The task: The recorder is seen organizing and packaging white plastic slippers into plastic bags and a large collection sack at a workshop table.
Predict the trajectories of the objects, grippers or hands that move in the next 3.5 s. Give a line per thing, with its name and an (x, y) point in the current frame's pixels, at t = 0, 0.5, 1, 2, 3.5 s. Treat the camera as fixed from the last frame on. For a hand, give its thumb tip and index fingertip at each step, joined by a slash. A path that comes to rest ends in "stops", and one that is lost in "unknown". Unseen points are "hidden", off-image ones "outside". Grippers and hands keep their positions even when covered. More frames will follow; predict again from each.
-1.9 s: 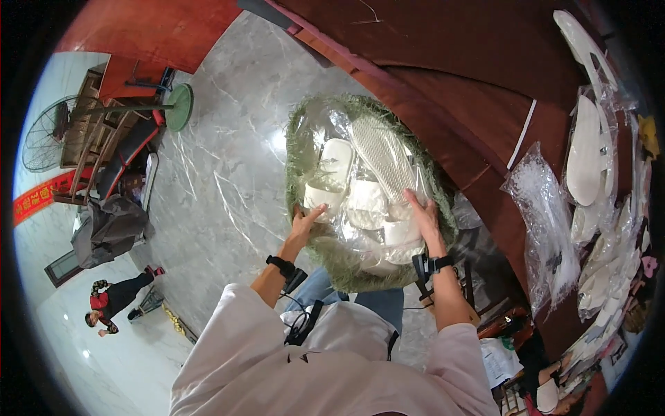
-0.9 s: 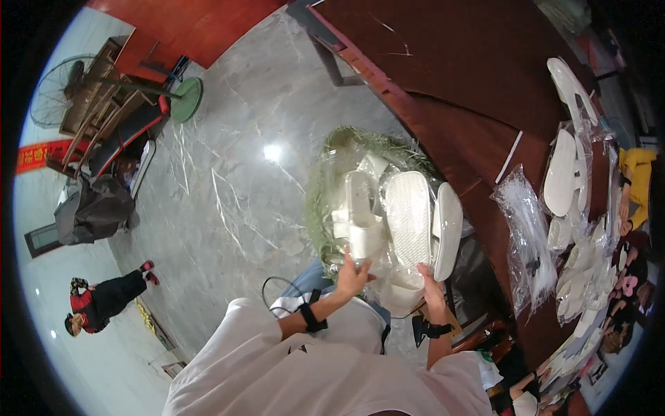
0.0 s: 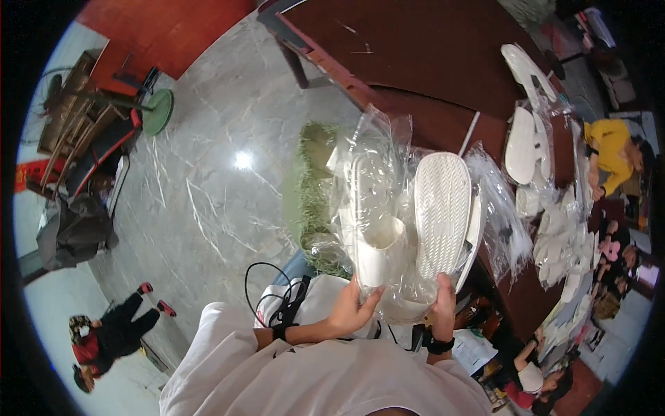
green woven sack: (317, 192) (317, 192) (317, 192) (317, 192) (333, 206)
bundle of bagged white slippers: (407, 224) (538, 213) (601, 259) (568, 245) hidden
left hand: (382, 290)/(377, 271) (518, 279)/(520, 266) (604, 255)/(600, 244) (429, 204)/(434, 198) (334, 242)/(303, 225)
right hand: (443, 274)/(434, 271) (539, 280)/(524, 262) (591, 285)/(588, 271) (551, 270)/(555, 271) (352, 248)/(365, 221)

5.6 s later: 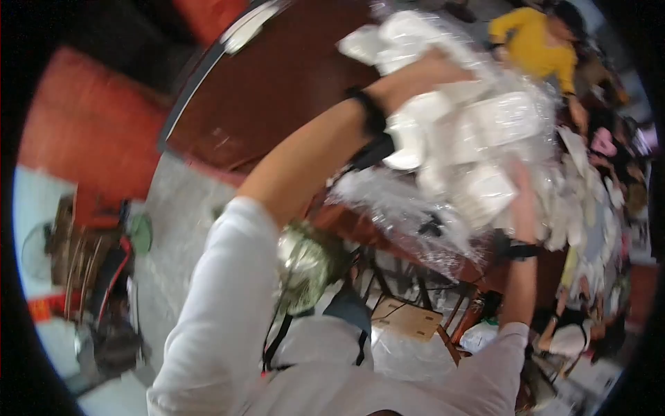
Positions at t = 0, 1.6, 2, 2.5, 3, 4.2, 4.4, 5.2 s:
bundle of bagged white slippers: hidden (279, 250) (270, 243) (270, 237) (279, 244) (228, 270) (248, 203) (489, 142)
left hand: (475, 83)/(442, 60) (257, 255)/(264, 255) (246, 255)/(252, 248) (248, 247)/(252, 248) (251, 251)/(247, 257) (222, 299)/(215, 287) (224, 255)/(216, 239) (485, 173)/(490, 147)
right hand: (509, 169)/(508, 157) (303, 258)/(323, 264) (301, 238)/(304, 238) (300, 221)/(306, 219) (300, 237)/(305, 240) (272, 307)/(268, 295) (301, 260)/(295, 249) (504, 188)/(504, 180)

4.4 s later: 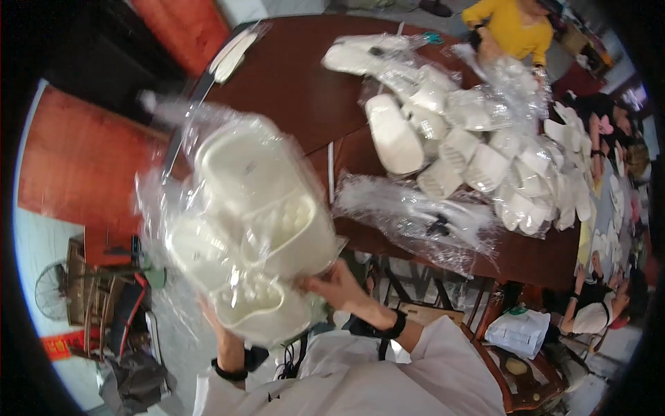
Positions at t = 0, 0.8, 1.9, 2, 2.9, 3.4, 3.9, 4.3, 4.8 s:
green woven sack: (324, 312) (324, 312) (264, 279) (263, 279) (254, 271) (249, 265) (251, 269) (253, 264) (252, 258)
bundle of bagged white slippers: (249, 229) (481, 131) hidden hidden hidden hidden hidden hidden hidden
left hand: (234, 282)/(224, 267) (481, 163)/(482, 135) (248, 287)/(239, 285) (243, 289)/(233, 287) (273, 289)/(266, 291) (275, 281)/(274, 286) (323, 323)/(327, 318) (266, 275)/(267, 275) (263, 272)/(265, 276)
right hand: (306, 278)/(299, 268) (503, 175)/(503, 167) (336, 281)/(336, 272) (344, 280)/(345, 270) (307, 263)/(321, 258) (293, 276)/(293, 273) (312, 270)/(320, 269) (315, 253)/(319, 240) (330, 257)/(338, 248)

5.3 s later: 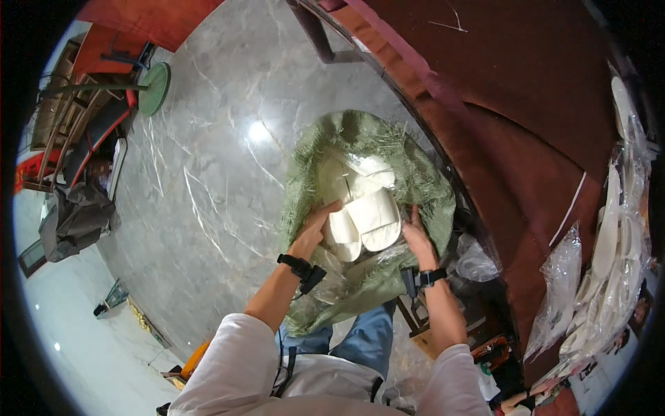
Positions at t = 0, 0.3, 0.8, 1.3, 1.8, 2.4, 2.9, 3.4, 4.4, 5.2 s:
bundle of bagged white slippers: (361, 218) (367, 234) (369, 309) (485, 353) hidden (632, 229) (619, 208) stops
bagged pair of white slippers: hidden hidden hidden hidden hidden hidden hidden (342, 215) (356, 197) (352, 227)
left hand: (338, 202)/(334, 202) (337, 233)/(330, 225) (331, 325)/(317, 292) outside/(428, 378) unknown
right hand: (395, 216)/(413, 205) (399, 240)/(395, 229) (390, 358)/(408, 337) outside/(508, 396) (617, 342)/(624, 326) (617, 287)/(621, 283) (543, 337)/(544, 332) (358, 225)/(365, 219) (386, 145)/(401, 163) (376, 249)/(395, 226)

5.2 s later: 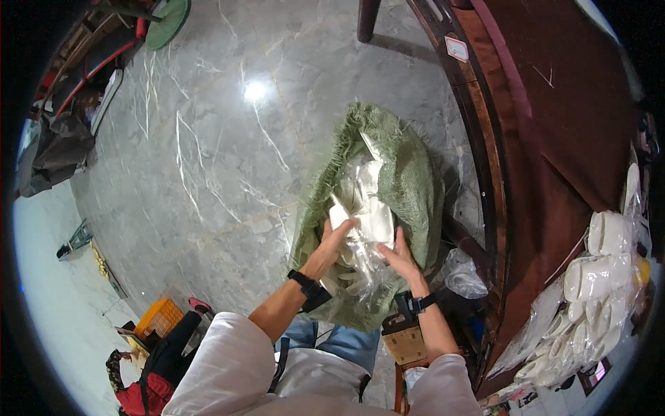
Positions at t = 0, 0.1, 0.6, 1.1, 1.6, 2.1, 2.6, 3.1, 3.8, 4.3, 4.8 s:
bagged pair of white slippers: (362, 218) (365, 225) (356, 254) (447, 302) (616, 252) (610, 203) (610, 203) (610, 203) hidden hidden hidden
bagged pair of white slippers: hidden hidden hidden (422, 230) (565, 262) (565, 262) (428, 190) (556, 361) (636, 269) hidden hidden
left hand: (353, 221)/(341, 216) (357, 228)/(353, 220) (332, 271)/(339, 263) (392, 367)/(378, 311) (637, 294)/(653, 229) (373, 194)/(343, 166) (386, 180)/(370, 154) (403, 286)/(395, 253) unknown
right hand: (379, 246)/(401, 227) (377, 254)/(385, 238) (367, 298)/(366, 285) (437, 366)/(456, 343) (602, 278)/(600, 265) (494, 308)/(499, 295) (413, 204)/(425, 202) (443, 316)/(456, 316) (614, 277)/(631, 282) (478, 306)/(481, 298) (402, 290)/(408, 278)

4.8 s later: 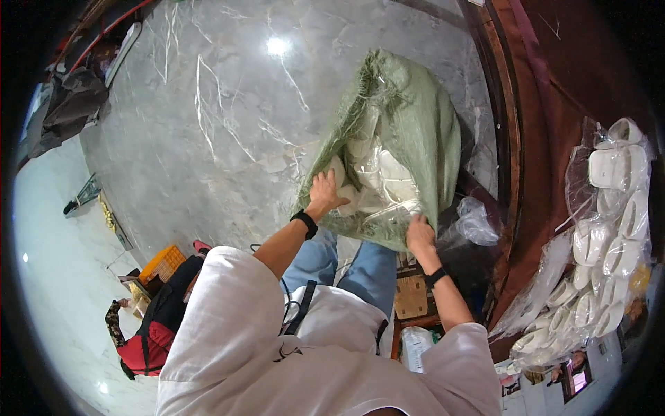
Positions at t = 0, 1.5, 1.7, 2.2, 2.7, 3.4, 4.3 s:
bundle of bagged white slippers: (384, 179) (384, 179) (384, 179) (412, 185) (416, 199) (574, 347) (575, 358)
bagged pair of white slippers: hidden hidden hidden hidden hidden (497, 215) (601, 364)
left hand: (348, 203)/(333, 172) (351, 237)/(351, 207) (355, 234)/(342, 209) (361, 227)/(341, 219) (337, 229)/(343, 208) (433, 277)/(455, 224) (588, 368)/(603, 357)
right hand: (408, 228)/(415, 218) (387, 211)/(381, 202) (400, 220)/(398, 215) (418, 224)/(419, 212) (403, 236)/(425, 213) (541, 380)/(558, 373) (560, 342)/(555, 342)

